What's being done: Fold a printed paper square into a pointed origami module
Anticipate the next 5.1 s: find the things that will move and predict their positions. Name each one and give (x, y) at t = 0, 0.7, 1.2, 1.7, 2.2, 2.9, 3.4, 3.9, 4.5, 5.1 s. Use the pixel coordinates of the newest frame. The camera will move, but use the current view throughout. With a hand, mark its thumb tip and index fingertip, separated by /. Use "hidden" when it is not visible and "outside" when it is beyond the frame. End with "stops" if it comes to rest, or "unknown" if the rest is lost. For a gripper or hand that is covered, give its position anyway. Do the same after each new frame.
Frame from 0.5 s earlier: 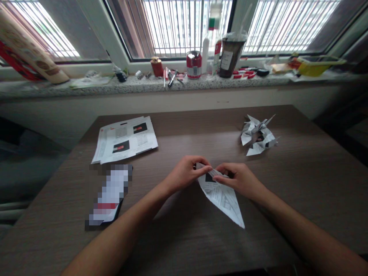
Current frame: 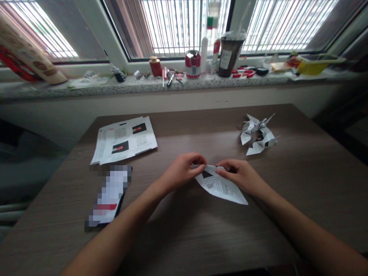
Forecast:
folded printed paper module: (219, 184) (219, 187) (219, 188) (222, 182) (223, 175) (217, 178) (217, 176) (209, 171) (204, 174) (204, 178)
left hand: (206, 167)/(208, 168) (211, 172)/(211, 174) (211, 175)/(207, 178) (203, 173)/(200, 174) (197, 158)/(197, 161) (200, 161)/(199, 163) (200, 159)/(200, 159) (201, 164)/(196, 163) (195, 171)/(198, 168) (197, 169)/(203, 167)
right hand: (217, 171)/(215, 170) (215, 172)/(215, 176) (217, 173)/(218, 178) (222, 168)/(223, 173) (224, 163)/(225, 169) (220, 166)/(220, 169) (219, 166)/(220, 169) (219, 166)/(224, 171) (214, 170)/(217, 165) (210, 170)/(211, 166)

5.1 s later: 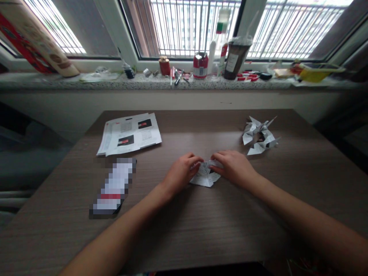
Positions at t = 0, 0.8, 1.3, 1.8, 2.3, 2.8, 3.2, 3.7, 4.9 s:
folded printed paper module: (205, 174) (205, 175) (205, 177) (207, 178) (207, 177) (207, 179) (206, 182) (207, 177) (210, 180)
left hand: (200, 165)/(205, 164) (200, 170)/(203, 169) (203, 174)/(202, 173) (203, 177)/(202, 175) (202, 176)/(204, 167) (202, 177)/(203, 171) (207, 172)/(206, 175) (205, 167)/(204, 171) (208, 172)/(206, 174)
right hand: (211, 167)/(213, 164) (208, 169)/(209, 166) (211, 172)/(208, 170) (211, 174)/(208, 172) (213, 173)/(215, 170) (212, 173)/(213, 168) (212, 173)/(213, 166) (222, 163)/(218, 159) (221, 161)/(219, 161)

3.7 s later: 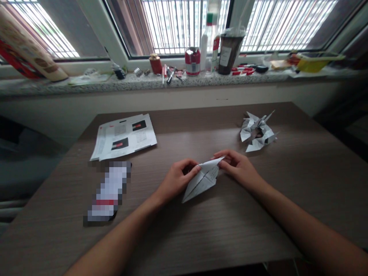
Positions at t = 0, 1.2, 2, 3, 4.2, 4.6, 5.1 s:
left hand: (202, 167)/(202, 171) (205, 172)/(204, 174) (203, 172)/(201, 175) (197, 185)/(206, 177) (196, 186)/(208, 178) (197, 185)/(207, 178) (197, 206)/(201, 181)
right hand: (219, 163)/(215, 158) (218, 160)/(216, 160) (219, 157)/(211, 166) (208, 181)/(197, 165) (220, 168)/(214, 149) (208, 180)/(199, 161) (204, 185)/(196, 165)

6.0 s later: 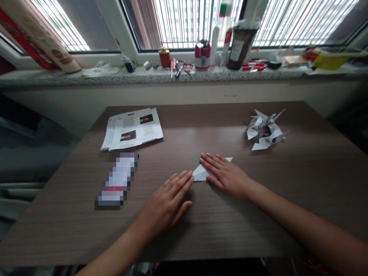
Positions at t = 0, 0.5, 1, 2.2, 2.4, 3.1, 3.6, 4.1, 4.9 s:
folded printed paper module: (205, 172) (207, 170) (209, 169) (211, 173) (212, 172) (214, 172) (213, 172) (216, 176) (217, 183)
left hand: (188, 200)/(195, 179) (201, 203)/(207, 179) (202, 202)/(207, 179) (207, 184)/(211, 165) (208, 185)/(212, 165) (205, 173)/(210, 161) (206, 153)/(206, 154) (208, 155)/(207, 157) (208, 157)/(206, 164)
right hand: (207, 179)/(199, 160) (209, 178)/(203, 158) (220, 168)/(216, 148) (223, 180)/(212, 166) (221, 168)/(215, 156) (216, 164)/(214, 155) (216, 161)/(212, 157) (214, 158)/(214, 164) (211, 165)/(212, 170)

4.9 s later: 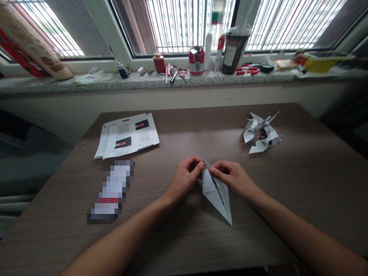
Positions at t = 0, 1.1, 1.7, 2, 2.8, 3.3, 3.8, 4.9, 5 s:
folded printed paper module: (216, 189) (215, 194) (214, 192) (215, 192) (204, 177) (211, 168) (211, 168) (215, 168) (215, 168)
left hand: (206, 163)/(204, 170) (206, 162)/(205, 168) (204, 160)/(203, 166) (203, 159)/(202, 168) (197, 159)/(195, 163) (204, 175)/(209, 165) (208, 181)/(211, 163) (206, 178)/(211, 163) (206, 178)/(212, 162)
right hand: (209, 171)/(210, 176) (208, 171)/(213, 179) (210, 169)/(210, 177) (209, 171)/(210, 177) (209, 188)/(202, 169) (223, 176)/(210, 160) (212, 180)/(211, 157) (221, 181)/(220, 159) unknown

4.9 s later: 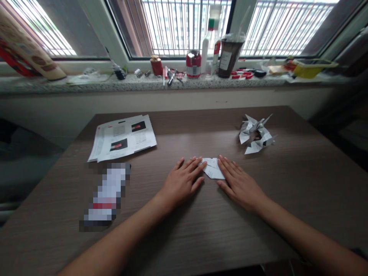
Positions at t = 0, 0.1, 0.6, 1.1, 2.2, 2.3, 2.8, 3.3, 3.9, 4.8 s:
left hand: (204, 179)/(209, 164) (204, 179)/(210, 164) (204, 178)/(207, 165) (207, 181)/(213, 171) (197, 167)/(199, 159) (197, 167)/(199, 156) (207, 185)/(212, 174) (203, 178)/(206, 169) (205, 178)/(205, 164) (201, 175)/(203, 166)

